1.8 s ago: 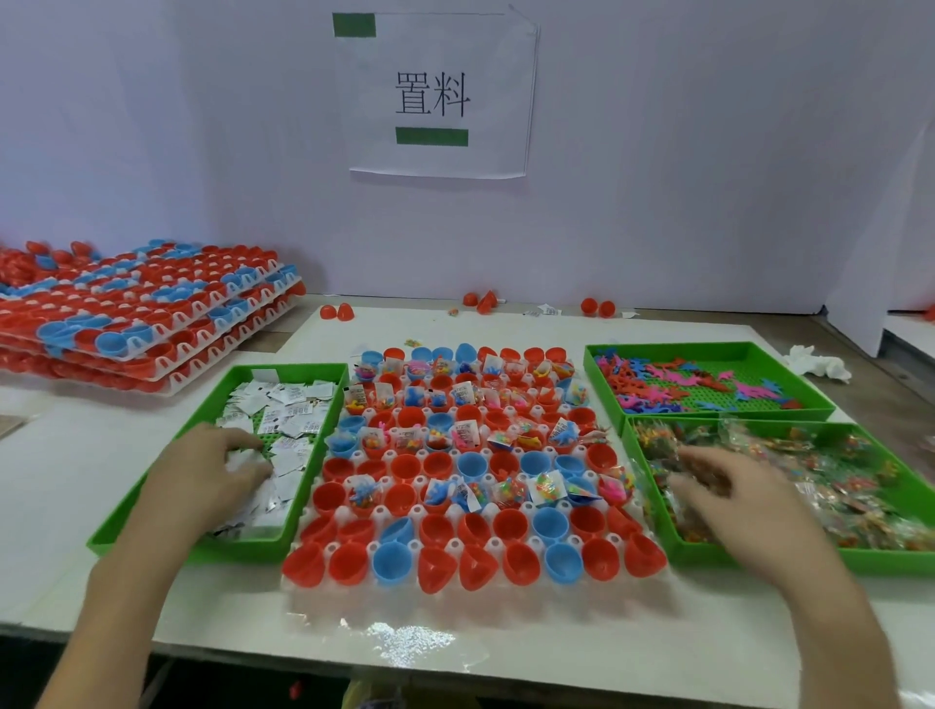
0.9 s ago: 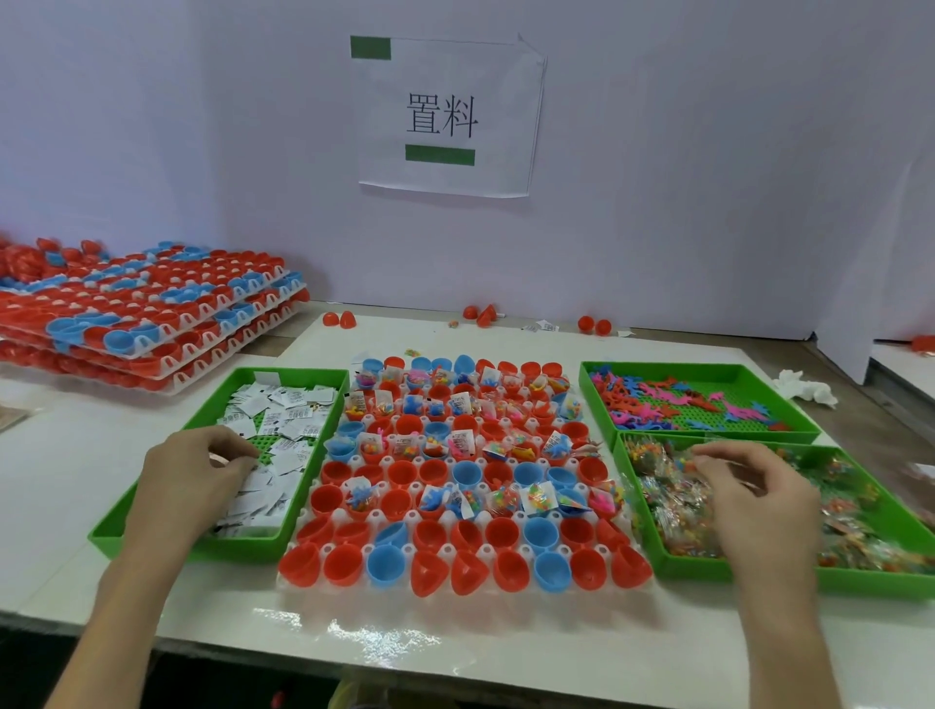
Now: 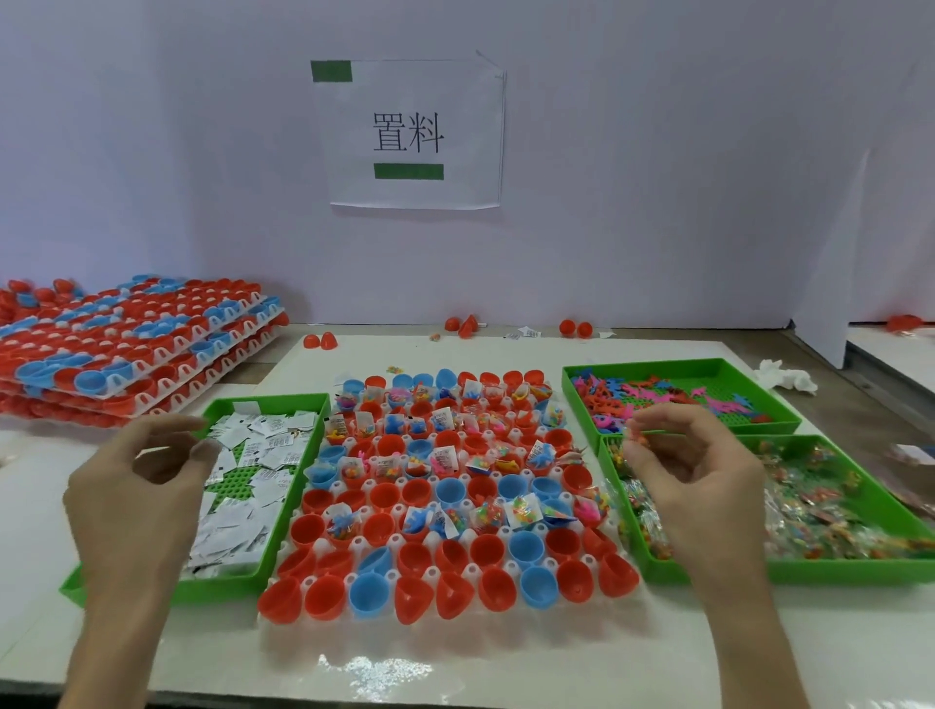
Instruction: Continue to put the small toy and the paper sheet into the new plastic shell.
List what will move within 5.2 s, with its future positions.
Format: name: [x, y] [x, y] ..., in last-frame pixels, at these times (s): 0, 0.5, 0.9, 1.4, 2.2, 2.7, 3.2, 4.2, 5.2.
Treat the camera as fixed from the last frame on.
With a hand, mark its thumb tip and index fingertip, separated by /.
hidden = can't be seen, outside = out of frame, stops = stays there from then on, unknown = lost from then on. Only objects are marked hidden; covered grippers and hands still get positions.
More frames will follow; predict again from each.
white paper slip: [203, 437] [497, 449] [519, 463] [467, 482] [425, 477] [446, 477] [439, 478] [465, 478] [386, 486]
clear candy packet: [631, 436] [511, 468] [499, 475] [486, 484] [445, 478] [468, 481] [461, 478] [484, 491] [412, 486]
small red plastic toy: hidden hidden hidden hidden hidden hidden [613, 362] [496, 471] [408, 473]
left hand: [220, 436]/[208, 417] [509, 461]/[515, 438] [528, 487]/[535, 449] [491, 496]/[491, 461] [449, 492]/[444, 464] [469, 491]/[464, 464] [465, 493]/[460, 466] [488, 507]/[476, 447] [409, 501]/[401, 474]
right hand: [618, 443]/[630, 422] [522, 471]/[514, 447] [523, 471]/[529, 448] [503, 470]/[484, 463] [624, 410]/[610, 410] [593, 406]/[597, 406] [621, 360]/[617, 368] [493, 470]/[495, 473] [425, 473]/[421, 454]

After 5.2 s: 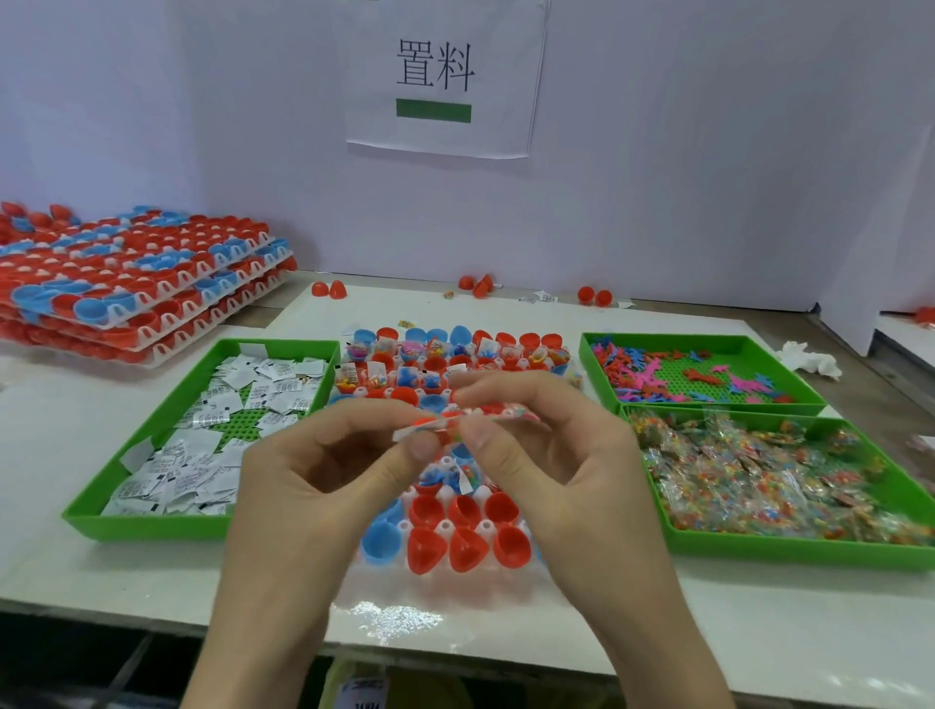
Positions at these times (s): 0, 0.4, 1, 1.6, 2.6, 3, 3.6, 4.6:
white paper slip: [418, 430] [295, 420] [308, 458] [319, 463] [319, 467] [319, 469] [309, 460] [302, 454]
left hand: [443, 447]/[433, 419] [325, 425]/[315, 429] [329, 457]/[324, 460] [313, 452]/[314, 461] [323, 452]/[340, 453] [325, 467]/[336, 462] [316, 470]/[334, 465] [309, 467]/[328, 470]
right hand: [461, 419]/[458, 398] [570, 386]/[558, 377] [554, 389]/[537, 391] [547, 395]/[531, 397] [514, 412]/[498, 418] [512, 415]/[496, 421] [512, 418]/[496, 425] [506, 423]/[490, 432]

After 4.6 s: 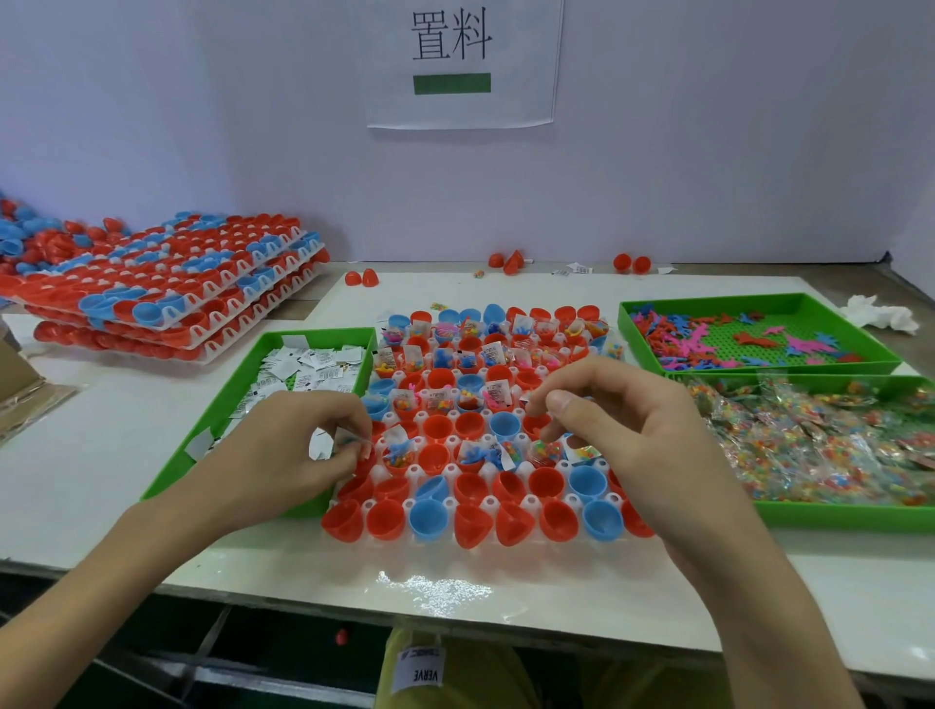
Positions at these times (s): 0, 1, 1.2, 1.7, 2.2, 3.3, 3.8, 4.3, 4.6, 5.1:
white paper slip: [348, 437] [347, 421] [349, 420] [352, 433] [356, 436] hidden hidden [358, 455] stops
left hand: [355, 449]/[373, 451] [346, 436]/[373, 431] [349, 430]/[370, 423] [354, 451]/[378, 445] [357, 456]/[377, 445] [360, 457]/[377, 457] [366, 467]/[378, 455] [329, 431]/[335, 412] [329, 431]/[331, 434] [304, 406]/[303, 409]
right hand: [546, 396]/[530, 406] [547, 398]/[531, 406] [544, 398]/[528, 406] [541, 401]/[524, 408] [539, 403]/[525, 411] [537, 405]/[520, 415] [540, 405]/[523, 415] [572, 396]/[557, 405] [645, 379]/[624, 384] [676, 324]/[676, 304]

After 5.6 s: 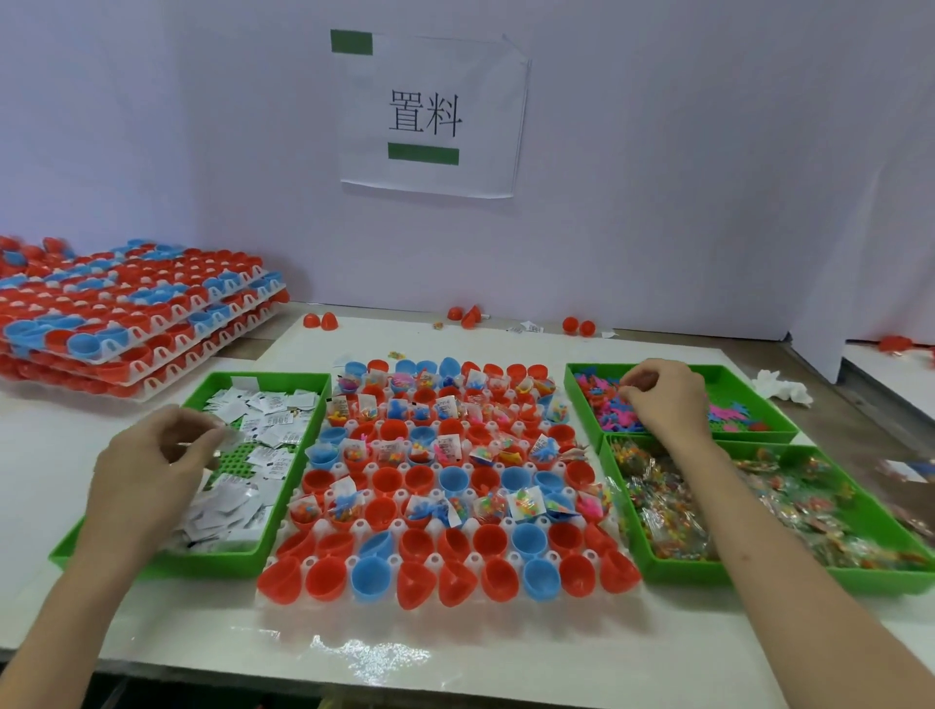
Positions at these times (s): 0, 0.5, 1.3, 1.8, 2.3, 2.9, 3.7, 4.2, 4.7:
printed paper slip: [222, 439] [340, 353] [534, 394] [496, 386] [492, 397] [462, 395] [496, 437] [489, 446] [498, 445]
small red plastic toy: hidden [576, 319] [549, 403] [509, 388] [505, 385] [455, 402] [510, 443] [512, 455] [476, 461]
clear candy packet: hidden hidden hidden hidden hidden [639, 464] [539, 421] [496, 431] [496, 441]
left hand: [222, 429]/[223, 433] [364, 360]/[361, 331] [493, 385]/[484, 357] [493, 394]/[487, 360] [494, 400]/[479, 367] [444, 402]/[440, 365] [539, 467]/[486, 425] [540, 474]/[489, 445] [505, 476]/[493, 441]
right hand: [621, 388]/[619, 386] [583, 332]/[593, 312] [521, 426]/[546, 393] [629, 463]/[629, 439] [642, 519]/[632, 489] [635, 475]/[647, 458] [557, 430]/[548, 395] [534, 438]/[508, 407] [506, 475]/[502, 430]

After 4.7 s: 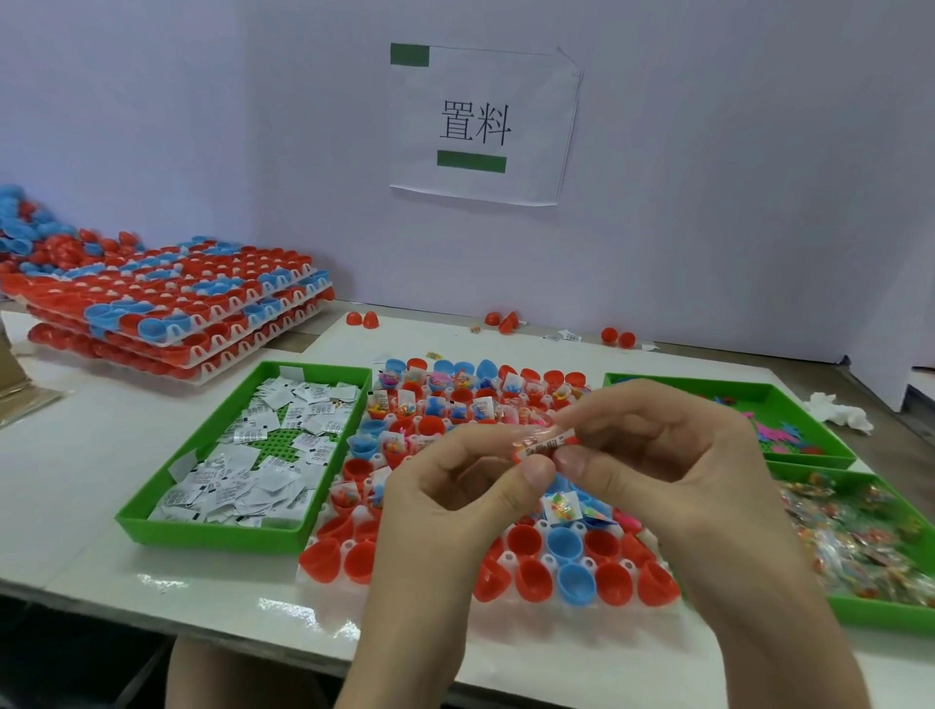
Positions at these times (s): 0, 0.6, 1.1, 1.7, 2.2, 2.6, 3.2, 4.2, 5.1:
printed paper slip: [544, 441] [407, 471] [418, 496] stops
white paper slip: hidden hidden hidden hidden hidden hidden hidden [289, 444] [264, 414]
clear candy packet: hidden hidden hidden hidden hidden hidden [672, 472] [729, 447] [715, 425]
left hand: [556, 467]/[542, 435] [420, 461]/[413, 463] [437, 470]/[424, 476] [446, 483]/[432, 475] [309, 438]/[306, 409] [314, 457]/[306, 428] [320, 480]/[323, 477] [289, 443]/[286, 438] [260, 416]/[260, 408]
right hand: [556, 467]/[554, 423] [619, 398]/[612, 382] [630, 401]/[625, 386] [675, 403]/[668, 385] [663, 495]/[666, 473] [659, 499]/[665, 452] [668, 475]/[684, 476] [730, 436]/[737, 435] [721, 409]/[714, 411]

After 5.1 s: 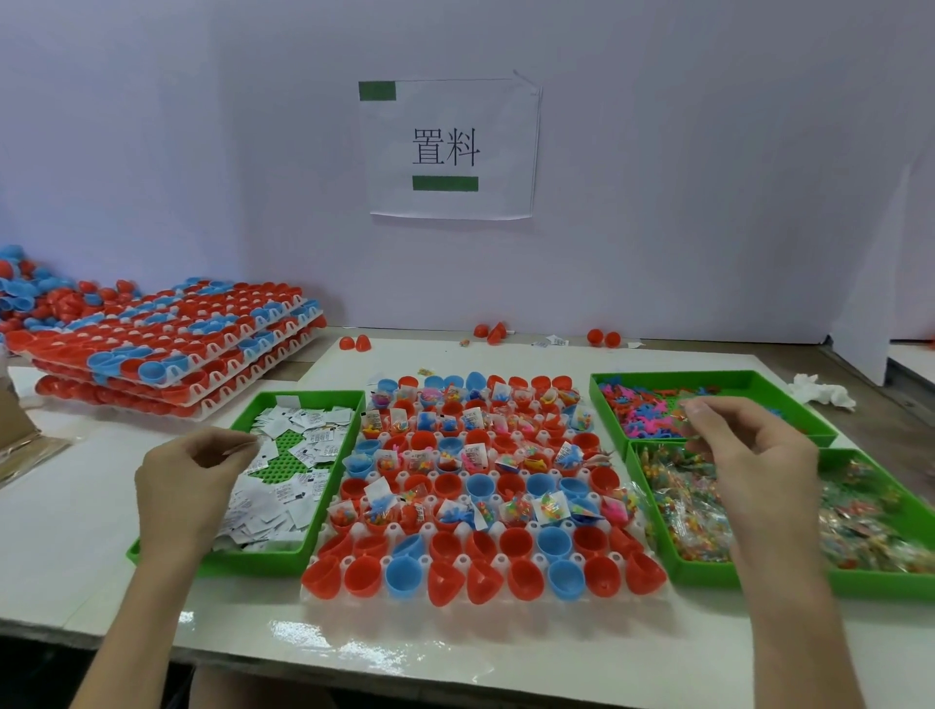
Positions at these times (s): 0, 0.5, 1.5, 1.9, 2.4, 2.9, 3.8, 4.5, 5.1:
white paper slip: [262, 443] [293, 391] [515, 450] [464, 438] [444, 434] [464, 448] [491, 439] [485, 452] [467, 450]
clear candy packet: [682, 415] [612, 393] [495, 454] [444, 444] [427, 440] [447, 453] [478, 449] [493, 462] [478, 458]
small blue plastic toy: hidden hidden hidden hidden hidden [652, 414] [598, 373] [499, 442] [486, 430]
left hand: [257, 445]/[257, 438] [299, 382]/[291, 375] [512, 473]/[511, 428] [457, 464]/[465, 423] [439, 460]/[447, 418] [457, 469]/[466, 432] [504, 466]/[478, 436] [523, 490]/[485, 457] [495, 477]/[476, 436]
right hand: [687, 399]/[679, 403] [623, 395]/[617, 384] [536, 403]/[525, 402] [668, 394]/[658, 376] [630, 427]/[624, 429] [653, 413]/[649, 408] [600, 354]/[627, 330] [510, 429]/[517, 414] [505, 449]/[507, 417]

